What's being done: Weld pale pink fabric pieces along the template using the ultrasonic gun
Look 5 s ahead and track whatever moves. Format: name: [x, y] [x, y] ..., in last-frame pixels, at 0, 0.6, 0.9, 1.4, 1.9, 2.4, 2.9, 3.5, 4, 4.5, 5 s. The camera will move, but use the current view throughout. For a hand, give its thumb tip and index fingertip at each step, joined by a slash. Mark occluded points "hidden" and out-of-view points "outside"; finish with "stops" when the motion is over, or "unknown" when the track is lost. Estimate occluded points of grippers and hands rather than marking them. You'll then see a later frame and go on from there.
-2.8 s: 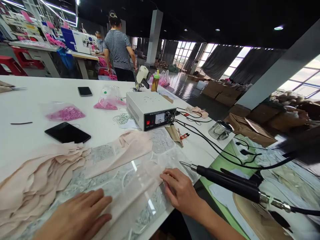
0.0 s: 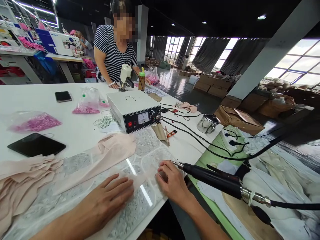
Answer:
black ultrasonic welding gun: [216, 181] [216, 181] [216, 181] [216, 181] [216, 181] [208, 172] [199, 162] [190, 156] [188, 155] [183, 153] [176, 154]
sheer pale pink fabric piece: [110, 197] [112, 194] [114, 190] [118, 184] [116, 186] [115, 186] stops
left hand: [121, 199]/[135, 192] [124, 200]/[138, 194] [135, 187]/[149, 182] [135, 187]/[149, 182] [136, 189]/[149, 182] [136, 189]/[149, 182] [135, 189]/[149, 182] [136, 189]/[149, 182] [135, 189]/[149, 182] [137, 188]/[149, 181] [138, 186]/[149, 182]
right hand: [159, 174]/[158, 173] [159, 168]/[155, 169] [167, 176]/[161, 173] [168, 176]/[161, 173] [179, 185]/[176, 182] unknown

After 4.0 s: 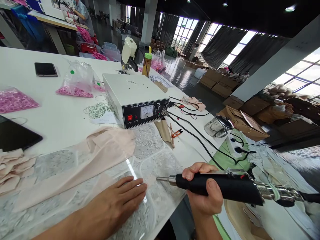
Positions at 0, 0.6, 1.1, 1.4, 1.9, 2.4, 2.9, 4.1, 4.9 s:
black ultrasonic welding gun: [223, 188] [215, 185] [211, 191] [209, 191] [222, 194] [222, 194] [223, 195] [230, 211] [246, 198]
sheer pale pink fabric piece: [105, 203] [104, 203] [104, 205] [103, 205] [104, 204] [103, 204] [102, 205] [97, 223] [102, 209]
left hand: [130, 203]/[149, 197] [133, 203]/[149, 196] [135, 203]/[148, 196] [135, 203]/[148, 195] [134, 202]/[148, 195] [133, 203]/[147, 194] [133, 203]/[145, 195] [132, 198]/[144, 188] [131, 206]/[141, 198]
right hand: [209, 178]/[202, 174] [201, 175]/[196, 171] [198, 182]/[190, 176] [195, 182]/[188, 176] [203, 181]/[196, 175] [203, 183]/[197, 175] [204, 184]/[197, 176] [201, 186]/[197, 178] [201, 177]/[198, 170]

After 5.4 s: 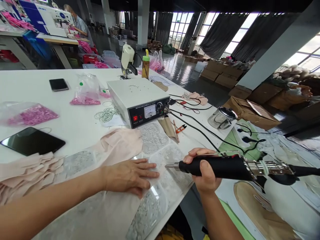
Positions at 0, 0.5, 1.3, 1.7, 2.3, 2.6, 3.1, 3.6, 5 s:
black ultrasonic welding gun: [219, 167] [218, 165] [216, 162] [223, 170] [219, 177] [218, 174] [217, 169] [217, 170] [211, 174]
right hand: [201, 160]/[198, 155] [200, 158]/[196, 154] [200, 156]/[196, 151] [207, 163]/[200, 157] [204, 171]/[197, 163] [201, 166]/[198, 159] [200, 162]/[196, 157] [200, 163]/[197, 156] [199, 169]/[192, 162]

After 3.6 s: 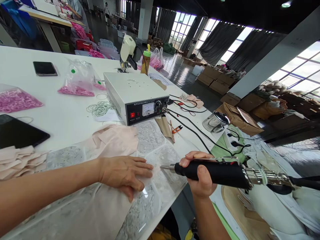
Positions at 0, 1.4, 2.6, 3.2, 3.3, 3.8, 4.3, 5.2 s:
black ultrasonic welding gun: [215, 173] [211, 178] [208, 186] [204, 189] [203, 190] [202, 200] [199, 198] [199, 206]
sheer pale pink fabric piece: [107, 204] [107, 207] [104, 215] [103, 217] [104, 218] [103, 221] stops
left hand: [137, 198]/[137, 191] [136, 202]/[137, 190] [135, 205]/[136, 194] [135, 205]/[138, 196] [135, 205]/[138, 196] [133, 203]/[137, 197] [132, 204]/[138, 195] [130, 202]/[135, 197]
right hand: [199, 166]/[196, 159] [198, 172]/[192, 164] [193, 182]/[186, 174] [189, 185]/[182, 178] [190, 187]/[182, 179] [189, 197]/[179, 186] [184, 196]/[177, 187] [187, 204]/[178, 192]

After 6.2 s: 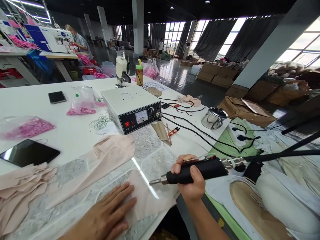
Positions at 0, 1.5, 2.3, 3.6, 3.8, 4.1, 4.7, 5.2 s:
black ultrasonic welding gun: [200, 171] [186, 165] [178, 164] [174, 163] [174, 163] [173, 164] [170, 164] [185, 166]
sheer pale pink fabric piece: [131, 207] [131, 210] [128, 214] [125, 214] [125, 214] [125, 214] [124, 214] [129, 213]
left hand: [126, 225]/[139, 199] [131, 192]/[139, 188] [126, 202]/[139, 186] [124, 200]/[137, 186] [124, 200]/[137, 186] [124, 200]/[138, 187] [125, 200]/[138, 187] [131, 198]/[139, 183]
right hand: [193, 166]/[185, 162] [179, 161]/[172, 158] [173, 161]/[166, 158] [167, 163]/[162, 156] [166, 162]/[161, 156] [164, 162]/[161, 160] [161, 162]/[158, 159] [178, 163]/[171, 160]

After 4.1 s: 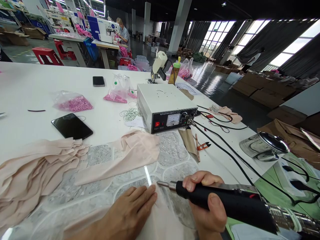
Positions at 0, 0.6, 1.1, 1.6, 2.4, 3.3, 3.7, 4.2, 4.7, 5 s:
black ultrasonic welding gun: [229, 202] [225, 201] [248, 213] [230, 199] [228, 196] [249, 216] [244, 215] [267, 230] stops
sheer pale pink fabric piece: [142, 223] [142, 224] [148, 226] [148, 221] [150, 223] [149, 227] [149, 225] [150, 227] stops
left hand: [143, 207]/[159, 196] [144, 207]/[158, 197] [151, 209]/[161, 194] [153, 214]/[161, 196] [155, 220]/[164, 201] [156, 227]/[165, 203] [155, 225]/[165, 202] [158, 229]/[167, 205] stops
right hand: [213, 192]/[205, 185] [209, 191]/[202, 184] [233, 203]/[220, 192] [210, 190]/[205, 178] [209, 187]/[204, 177] [228, 205]/[217, 191] [223, 206]/[215, 194] [245, 220]/[230, 203] stops

